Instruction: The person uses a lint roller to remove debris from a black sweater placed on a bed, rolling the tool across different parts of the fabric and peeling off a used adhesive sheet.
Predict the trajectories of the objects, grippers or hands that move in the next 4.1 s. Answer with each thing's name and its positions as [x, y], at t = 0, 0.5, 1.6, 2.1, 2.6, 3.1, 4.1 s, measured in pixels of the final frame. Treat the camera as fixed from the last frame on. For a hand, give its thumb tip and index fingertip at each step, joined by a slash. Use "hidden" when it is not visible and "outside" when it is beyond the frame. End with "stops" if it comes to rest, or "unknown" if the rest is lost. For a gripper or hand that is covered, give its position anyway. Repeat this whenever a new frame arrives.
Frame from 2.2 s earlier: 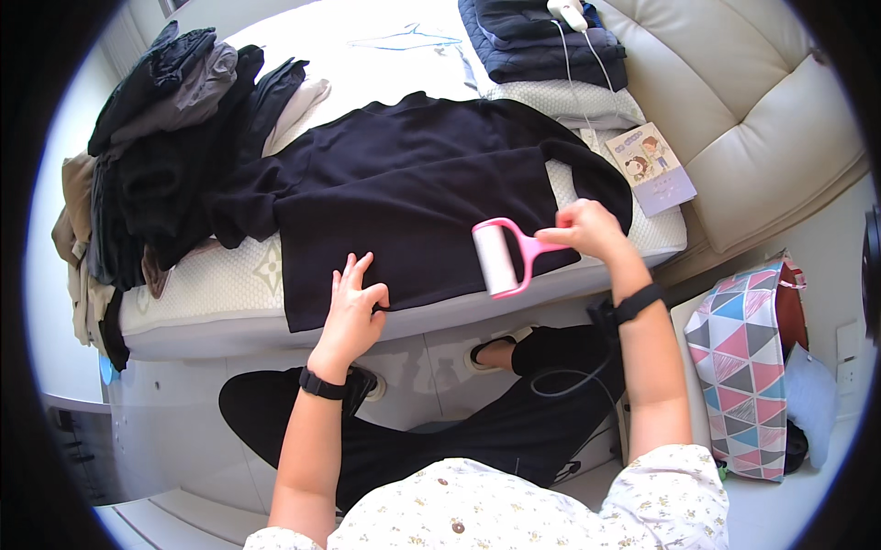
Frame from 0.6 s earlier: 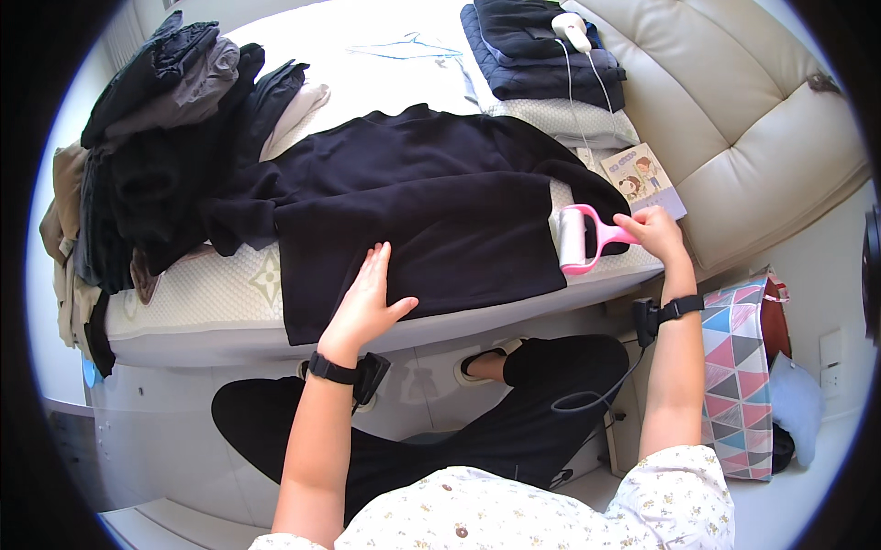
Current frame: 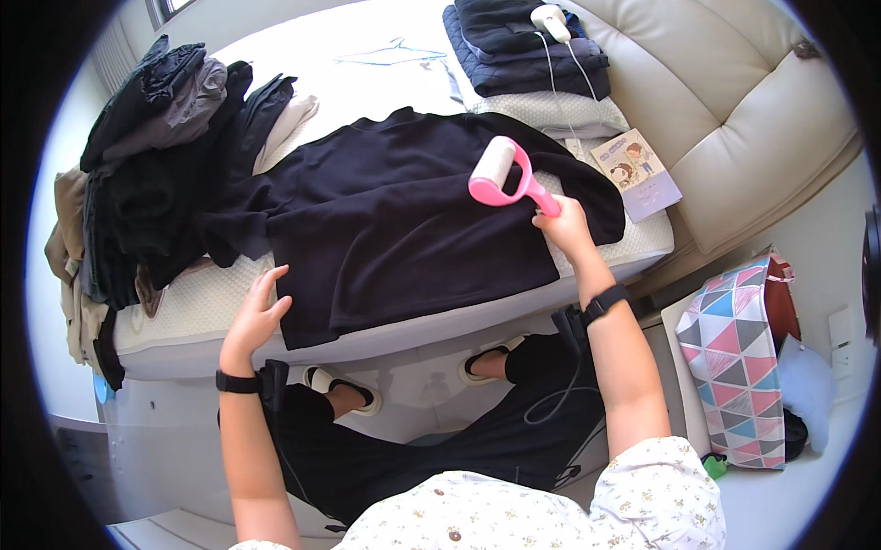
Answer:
pink lint roller: [509, 176] [508, 145] [514, 206] [510, 249] [609, 251] [556, 271] [538, 262]
left hand: [288, 298]/[286, 266] [289, 281]/[282, 245] [288, 310]/[284, 265] unknown
right hand: [534, 219]/[536, 211] [536, 187]/[543, 177] [540, 235]/[552, 234] [529, 232]/[547, 240] [630, 238]/[647, 254] [579, 305]/[582, 276] [566, 270]/[566, 255]

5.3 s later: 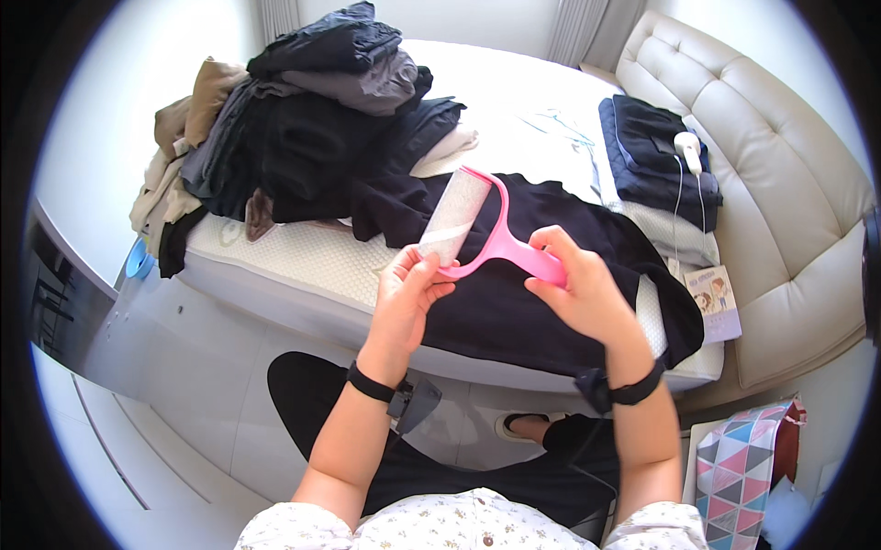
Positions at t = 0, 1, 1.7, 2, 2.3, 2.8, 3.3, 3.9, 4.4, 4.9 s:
pink lint roller: [478, 227] [495, 306] [503, 318] [502, 320] [485, 318] [462, 302] [640, 340] [467, 315] [635, 363] [645, 362]
left hand: [428, 253]/[438, 250] [458, 304]/[453, 296] [456, 331]/[452, 300] [464, 330]/[459, 293] [451, 316]/[442, 283] [393, 275]/[410, 270] [385, 276]/[405, 272] [393, 279]/[417, 277] [401, 275]/[416, 274] [428, 280]/[433, 272]
right hand: [531, 285]/[538, 251] [503, 353]/[503, 339] [502, 362]/[504, 351] [501, 364]/[509, 350] [501, 361]/[505, 348] [486, 295]/[510, 303] [656, 342]/[672, 355] [497, 304]/[515, 317] [653, 361]/[664, 377] [655, 359]/[670, 371]

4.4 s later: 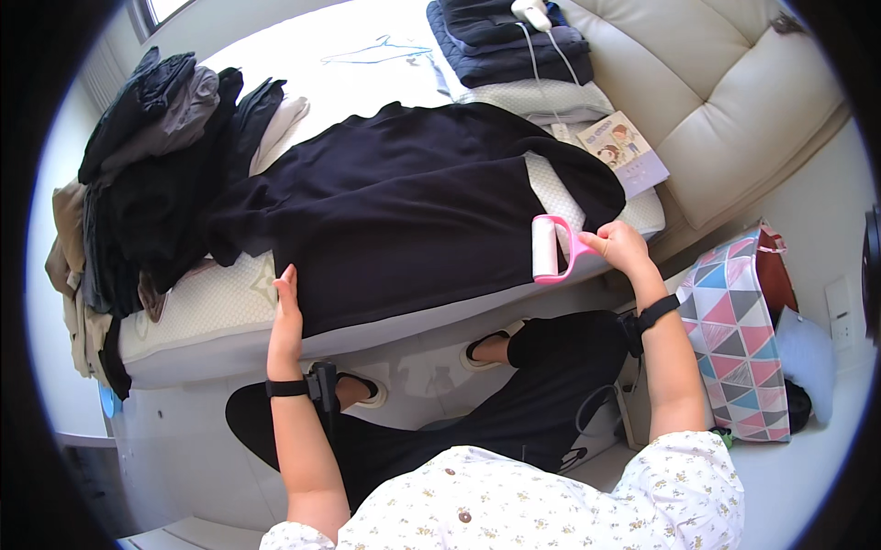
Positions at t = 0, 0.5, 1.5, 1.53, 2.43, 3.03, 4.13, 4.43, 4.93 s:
pink lint roller: [560, 247] [562, 246] [459, 285] [466, 280] [557, 243] [524, 147] [528, 200] [404, 257] [338, 279]
black sweater: [406, 209] [406, 209] [406, 209] [406, 209] [402, 217] [400, 220] [393, 194] stops
left hand: [273, 280]/[298, 267] [297, 271]/[309, 257] [291, 279]/[295, 265] [287, 278]/[293, 265] [301, 288]/[296, 283] [281, 259]/[281, 246] [292, 297]/[290, 281] [293, 305]/[291, 282] [287, 307]/[293, 286]
right hand: [578, 238]/[600, 250] [570, 240]/[598, 244] [489, 272]/[519, 268] [496, 268]/[526, 264] [574, 253]/[577, 248] [523, 185]/[530, 183] [550, 222]/[562, 213] [430, 260]/[449, 240] [358, 262]/[376, 258]

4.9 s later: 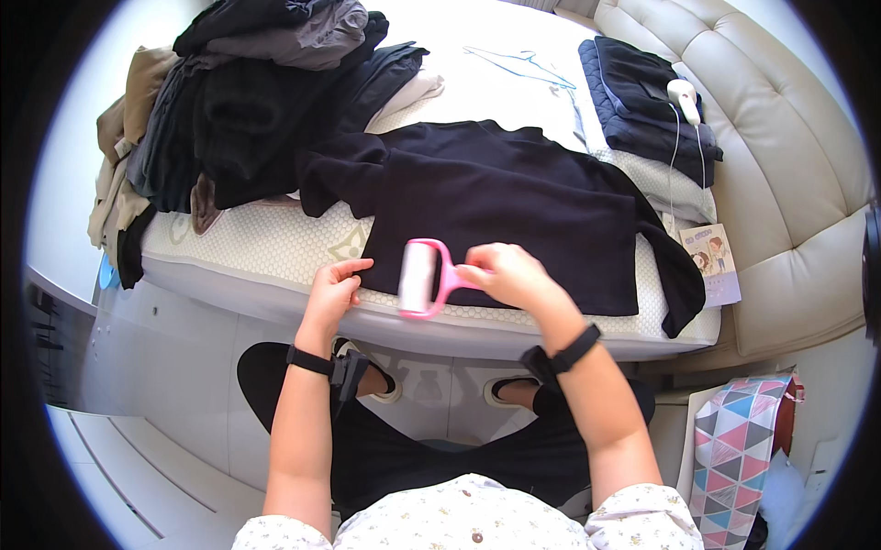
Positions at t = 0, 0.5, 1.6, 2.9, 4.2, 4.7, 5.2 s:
pink lint roller: [432, 278] [636, 305] [629, 290] [590, 309] [550, 297] [527, 298] [618, 273]
left hand: [360, 280]/[374, 261] [353, 276]/[367, 257] [509, 312]/[514, 307] [520, 297]/[522, 291] [463, 305]/[456, 288] [446, 303]/[441, 286] [445, 302]/[442, 284]
right hand: [463, 272]/[478, 274] [653, 298]/[668, 307] [655, 305]/[655, 312] [621, 320]/[624, 321] [588, 301]/[591, 301] [561, 303]/[565, 300] [646, 284]/[647, 290]

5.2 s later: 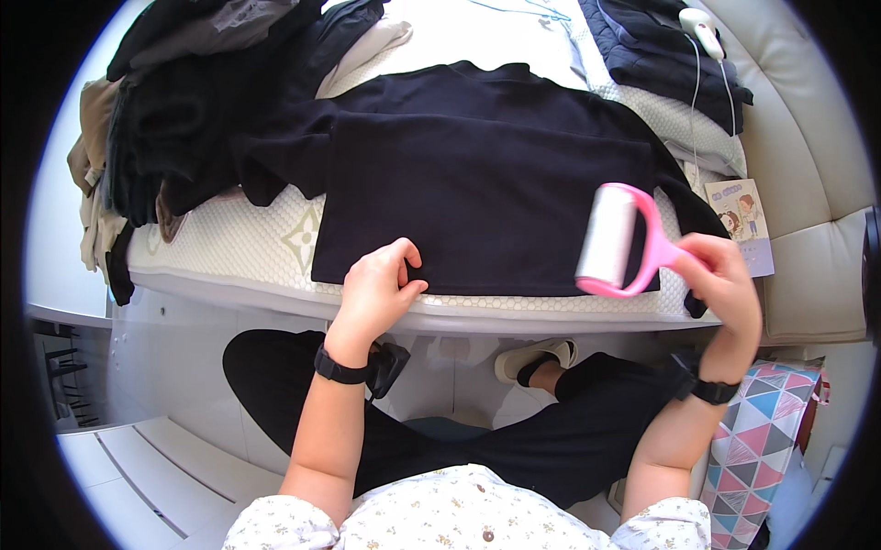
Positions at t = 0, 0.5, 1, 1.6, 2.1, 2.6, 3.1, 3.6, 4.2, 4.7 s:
pink lint roller: [628, 243] [418, 198] [378, 224] [351, 238] [428, 224] [430, 237] [387, 271] [451, 242] [476, 233] [460, 205]
black sweater: [489, 179] [489, 179] [490, 173] [477, 168] [487, 163] [486, 160] [481, 173] [482, 167] stops
left hand: [418, 286]/[411, 266] [331, 242]/[323, 224] [332, 275]/[311, 245] [337, 269]/[321, 244] [335, 268]/[318, 240] [333, 266]/[323, 241] [333, 270]/[324, 239] [332, 272]/[334, 253] [352, 276]/[352, 253] [375, 278]/[373, 252]
right hand: [664, 260]/[665, 266] [471, 218]/[472, 208] [399, 261]/[410, 253] [383, 247]/[395, 248] [469, 242]/[468, 235] [468, 253]/[464, 236] [429, 269]/[435, 268] [492, 247]/[503, 238] [517, 231]/[533, 234] [416, 256]/[414, 246]

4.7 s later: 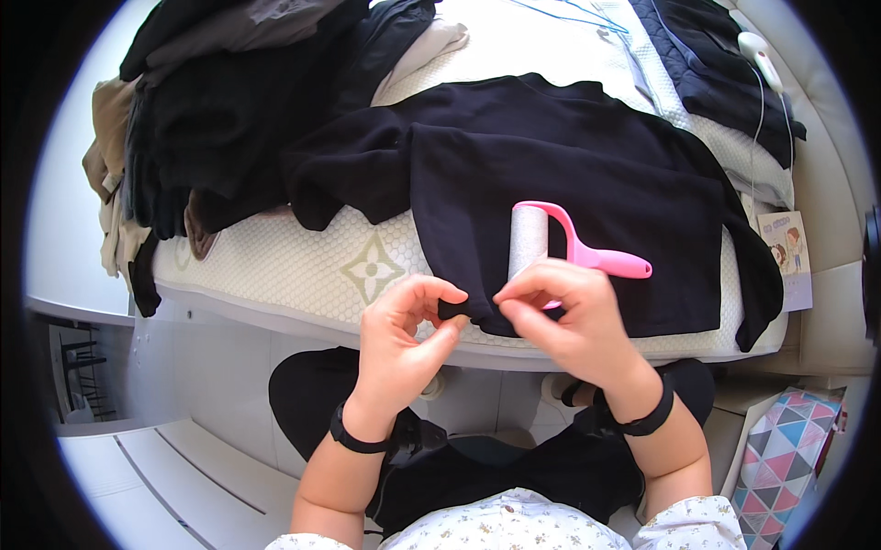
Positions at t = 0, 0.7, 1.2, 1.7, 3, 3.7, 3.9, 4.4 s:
black sweater: [562, 190] [573, 192] [572, 190] [572, 193] [572, 189] [614, 200] [619, 200] [622, 205]
left hand: [460, 323]/[461, 296] [487, 317]/[495, 300] [483, 317]/[485, 298] [458, 316]/[453, 300] [470, 317]/[458, 294] [490, 284]/[484, 269] [512, 278]/[509, 264] [536, 277]/[534, 263]
right hand: [512, 304]/[510, 294] [509, 312]/[513, 306] [523, 310]/[526, 300] [536, 281]/[537, 272] [496, 311]/[498, 297] [519, 283]/[529, 280] [549, 272]/[555, 270] [576, 275]/[579, 273]

